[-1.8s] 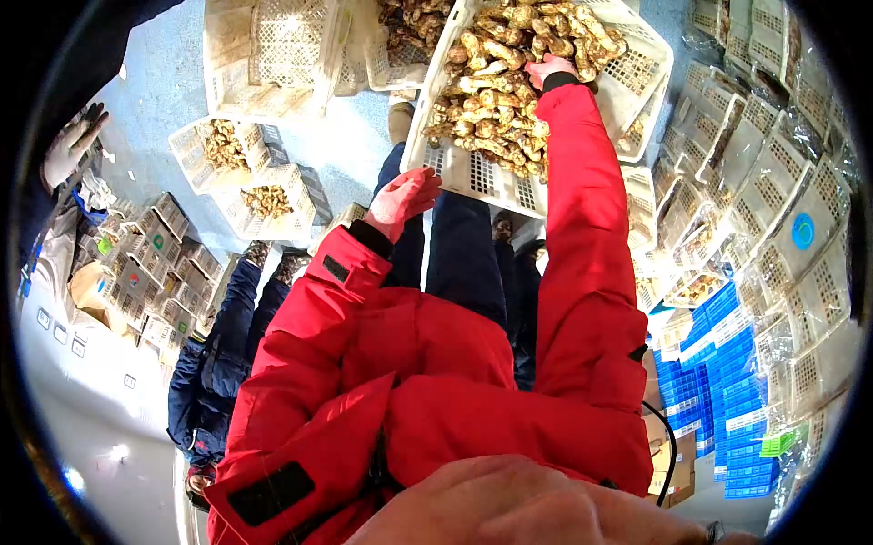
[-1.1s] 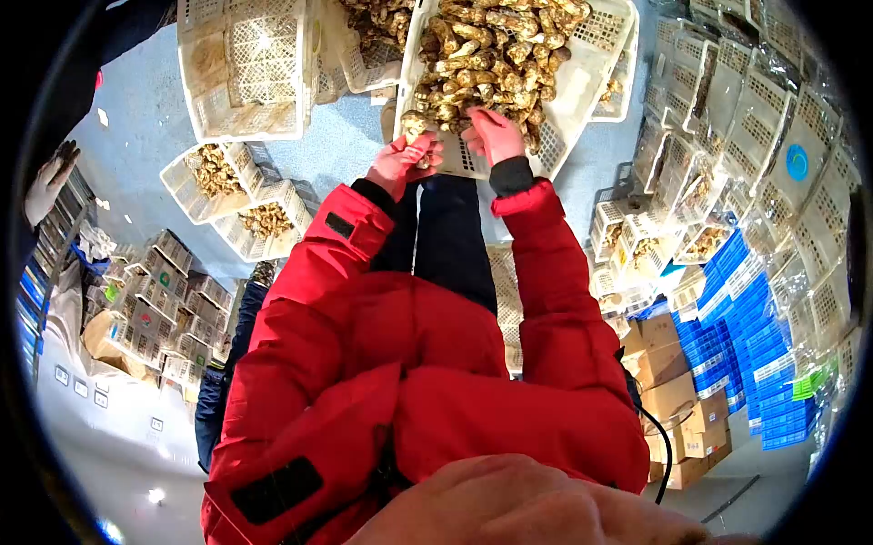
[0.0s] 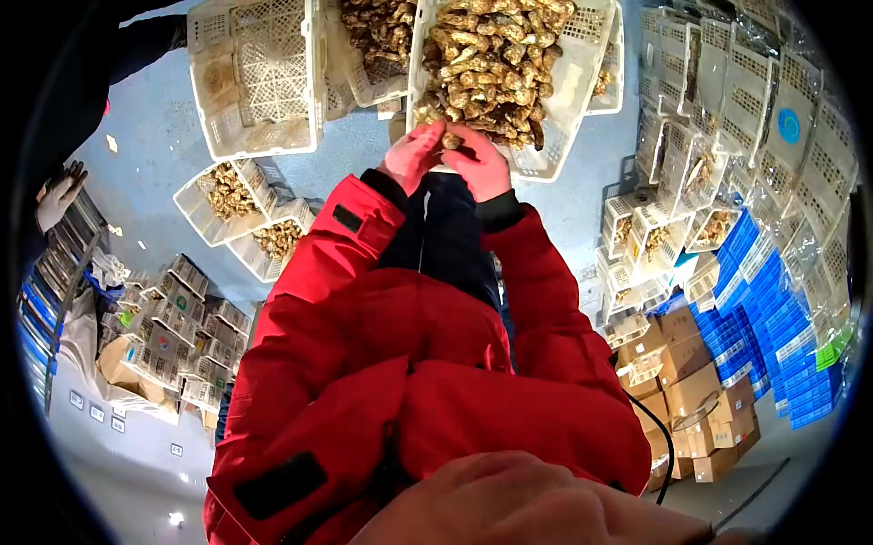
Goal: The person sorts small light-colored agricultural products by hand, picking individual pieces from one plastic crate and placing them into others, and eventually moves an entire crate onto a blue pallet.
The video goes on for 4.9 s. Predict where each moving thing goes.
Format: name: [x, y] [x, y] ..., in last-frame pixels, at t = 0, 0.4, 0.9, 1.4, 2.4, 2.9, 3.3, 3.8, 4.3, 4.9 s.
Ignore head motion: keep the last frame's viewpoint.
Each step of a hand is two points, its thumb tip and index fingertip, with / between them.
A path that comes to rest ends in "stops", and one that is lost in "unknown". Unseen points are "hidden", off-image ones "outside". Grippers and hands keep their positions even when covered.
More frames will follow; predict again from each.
brown matsutake mushroom: [445, 135] [392, 126] [443, 76] hidden hidden hidden hidden hidden hidden hidden
slender pale matsutake mushroom: hidden hidden hidden hidden [384, 349] [370, 350] [396, 352] [399, 351] [392, 336] [412, 269]
left hand: [429, 135]/[439, 127] [392, 137]/[400, 128] [421, 119]/[434, 101] [480, 201]/[483, 193] [403, 358]/[411, 342] [387, 351]/[391, 339] [410, 343]/[414, 346] [410, 347]/[416, 344] [404, 335]/[408, 327] [428, 277]/[430, 265]
right hand: [454, 155]/[453, 128] [500, 134]/[494, 121] [529, 60]/[549, 53] [527, 54]/[544, 47] [399, 295]/[398, 269] [468, 262]/[461, 241] [502, 169]/[498, 158] [490, 197]/[485, 188] [497, 201]/[500, 192] [565, 206]/[560, 193]

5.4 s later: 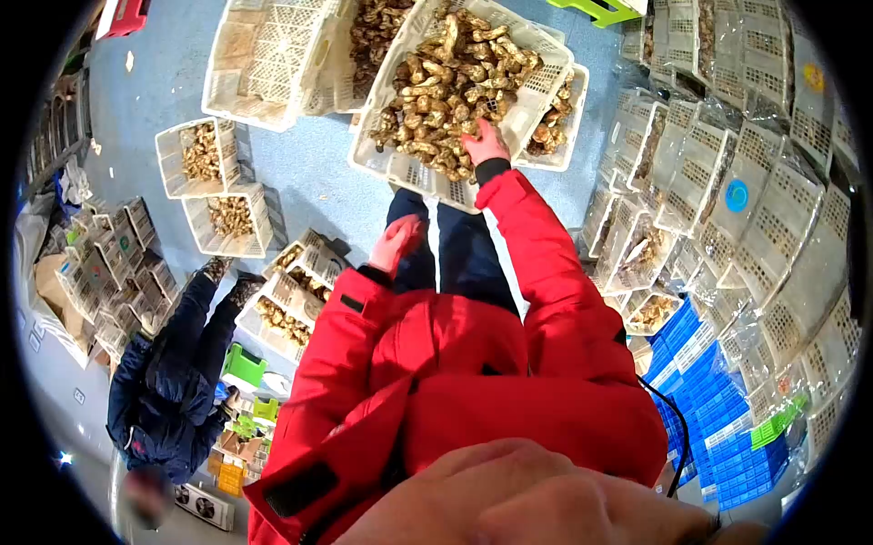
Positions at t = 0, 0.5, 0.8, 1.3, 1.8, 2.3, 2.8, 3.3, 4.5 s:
long mottled matsutake mushroom: hidden hidden hidden hidden hidden hidden hidden [418, 143] [320, 190]
left hand: [406, 226]/[416, 218] [394, 227]/[406, 227] [389, 227]/[400, 227] [397, 217]/[409, 216] [396, 221]/[408, 221] [392, 222]/[405, 222] [387, 227]/[400, 227] [400, 158]/[417, 152] [295, 191]/[317, 172]
right hand: [465, 136]/[482, 120] [529, 76]/[522, 76] [469, 90]/[486, 98] [497, 98]/[494, 106] [462, 105]/[483, 84] [479, 102]/[488, 88] [455, 87]/[462, 90] [429, 155]/[424, 137] [354, 184]/[351, 167]

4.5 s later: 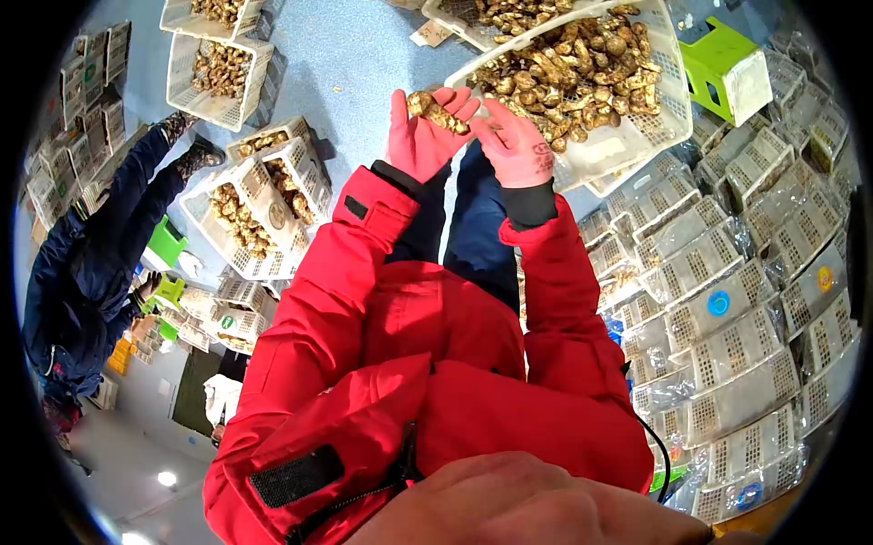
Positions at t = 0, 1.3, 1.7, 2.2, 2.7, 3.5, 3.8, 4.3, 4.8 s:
long mottled matsutake mushroom: [438, 113] [416, 126] [428, 125] [439, 143] [460, 178] [493, 156] [490, 136] [483, 101] [489, 130]
left hand: [397, 93]/[449, 89] [376, 115]/[402, 101] [380, 117]/[422, 105] [416, 124]/[435, 123] [458, 151]/[473, 153] [483, 129]/[496, 128] [492, 113]/[495, 109] [497, 107]/[505, 108] [499, 131]/[507, 131]
right hand: [483, 131]/[489, 109] [461, 145]/[462, 120] [451, 141]/[457, 123] [508, 139]/[507, 124] [533, 66]/[569, 45] [562, 82]/[579, 69] [558, 73]/[571, 68] [565, 86]/[580, 71] [576, 100]/[589, 92]

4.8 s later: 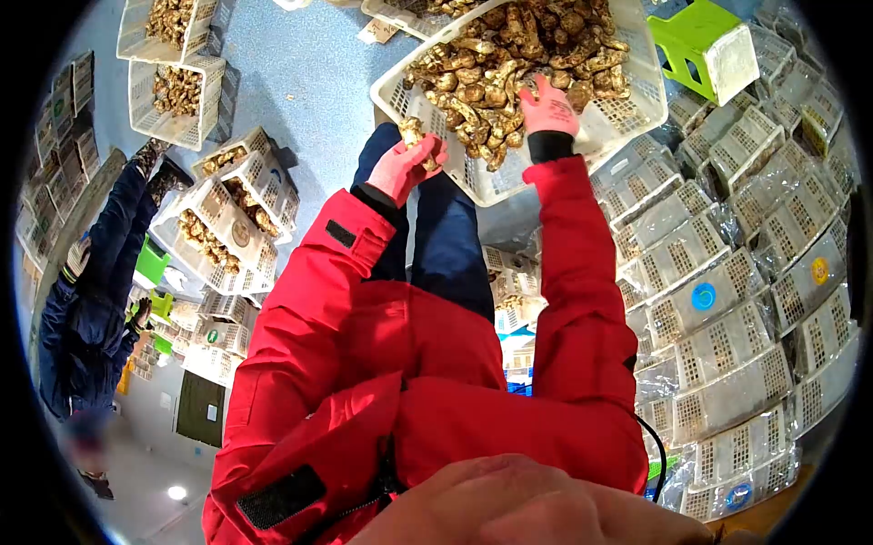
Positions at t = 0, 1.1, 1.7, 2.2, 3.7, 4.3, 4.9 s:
long mottled matsutake mushroom: [416, 140] [450, 137] [447, 134] hidden hidden hidden hidden
white-stemmed matsutake mushroom: hidden hidden hidden hidden [518, 135] [485, 82] hidden
left hand: [426, 141]/[439, 138] [457, 132]/[463, 128] [453, 126]/[464, 128] [489, 85]/[500, 74] [502, 154]/[510, 154] [471, 115]/[476, 107] [449, 156]/[452, 156]
right hand: [524, 92]/[541, 80] [473, 145]/[472, 133] [571, 93]/[561, 93] [476, 97]/[478, 88] [520, 146]/[512, 128] [514, 127]/[515, 108] [505, 127]/[508, 108]

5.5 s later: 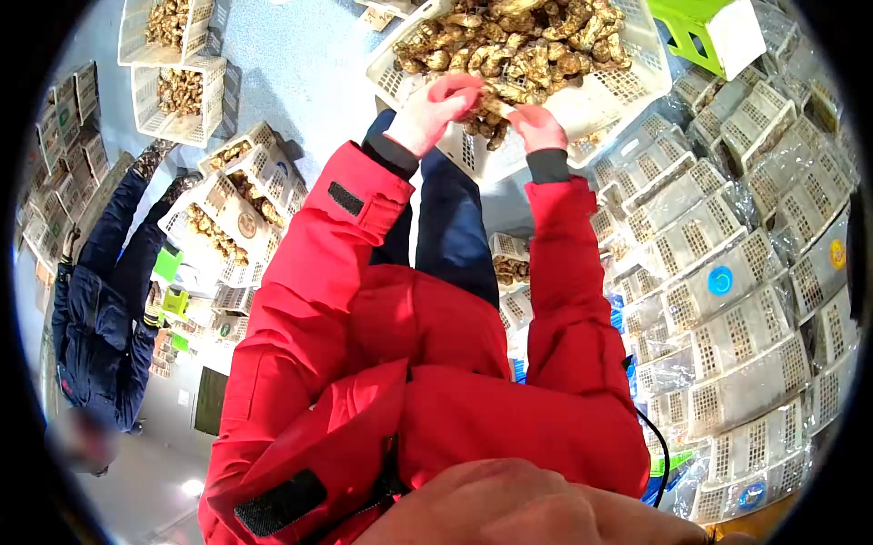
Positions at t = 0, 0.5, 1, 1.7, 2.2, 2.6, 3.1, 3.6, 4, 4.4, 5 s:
round-capped matsutake mushroom: [494, 105] [405, 113] [462, 69] hidden hidden hidden hidden hidden hidden hidden hidden
mottled matsutake mushroom: hidden hidden hidden [389, 127] [384, 139] [375, 142] hidden hidden hidden hidden hidden
small tan matsutake mushroom: hidden hidden hidden hidden hidden hidden hidden [485, 123] [430, 143] [390, 141] [425, 123]
left hand: [469, 95]/[478, 85] [402, 116]/[420, 116] [440, 106]/[453, 96] [383, 130]/[405, 126] [379, 143]/[397, 134] [370, 147]/[396, 129] [419, 132]/[439, 118] [363, 143]/[379, 140] [424, 151]/[439, 145] [394, 142]/[405, 143] [425, 126]/[439, 125]
right hand: [513, 116]/[518, 108] [488, 121]/[489, 108] [500, 91]/[497, 90] [467, 118]/[477, 105] [499, 106]/[495, 99] [468, 127]/[483, 120] [493, 130]/[496, 133] [502, 125]/[506, 120] [455, 152]/[446, 154] [462, 115]/[483, 101] [523, 104]/[517, 101]

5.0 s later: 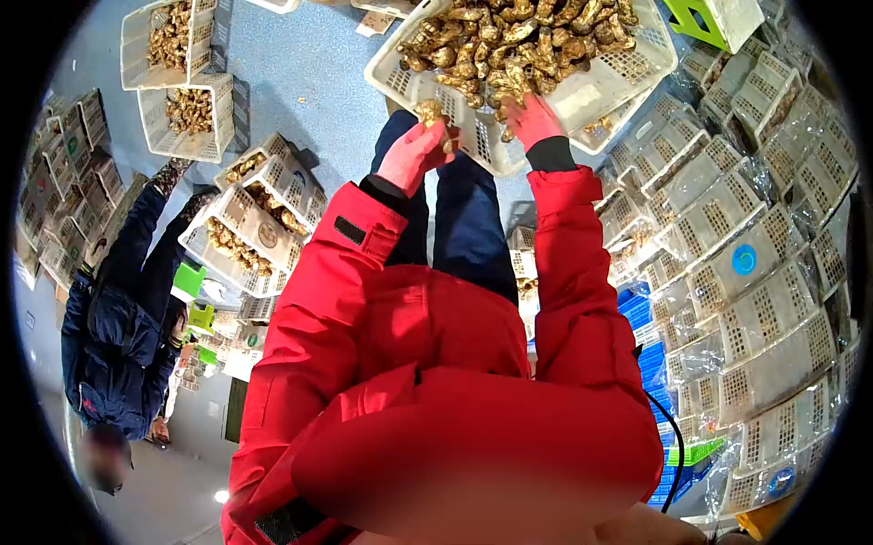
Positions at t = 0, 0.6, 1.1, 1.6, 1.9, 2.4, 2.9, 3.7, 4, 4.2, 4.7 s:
small tan matsutake mushroom: [435, 123] [422, 143] [462, 119] hidden hidden hidden hidden hidden hidden hidden hidden
small round-capped matsutake mushroom: hidden hidden hidden [478, 126] [430, 116] [302, 123] [196, 139] hidden hidden hidden hidden
left hand: [436, 126]/[450, 123] [417, 121]/[433, 124] [444, 134]/[452, 125] [459, 122]/[477, 117] [425, 119]/[444, 114] [298, 128]/[312, 117] [187, 144]/[205, 129] [119, 174]/[130, 143] [113, 168]/[124, 134] [124, 156]/[140, 123] [408, 185]/[426, 191]
right hand: [532, 97]/[525, 94] [496, 117]/[500, 112] [525, 95]/[529, 92] [494, 139]/[495, 118] [520, 128]/[515, 111] [493, 129]/[485, 119] [491, 128]/[489, 121] [487, 127]/[484, 123] [497, 125]/[497, 118] [512, 138]/[515, 129] [485, 118]/[486, 101]

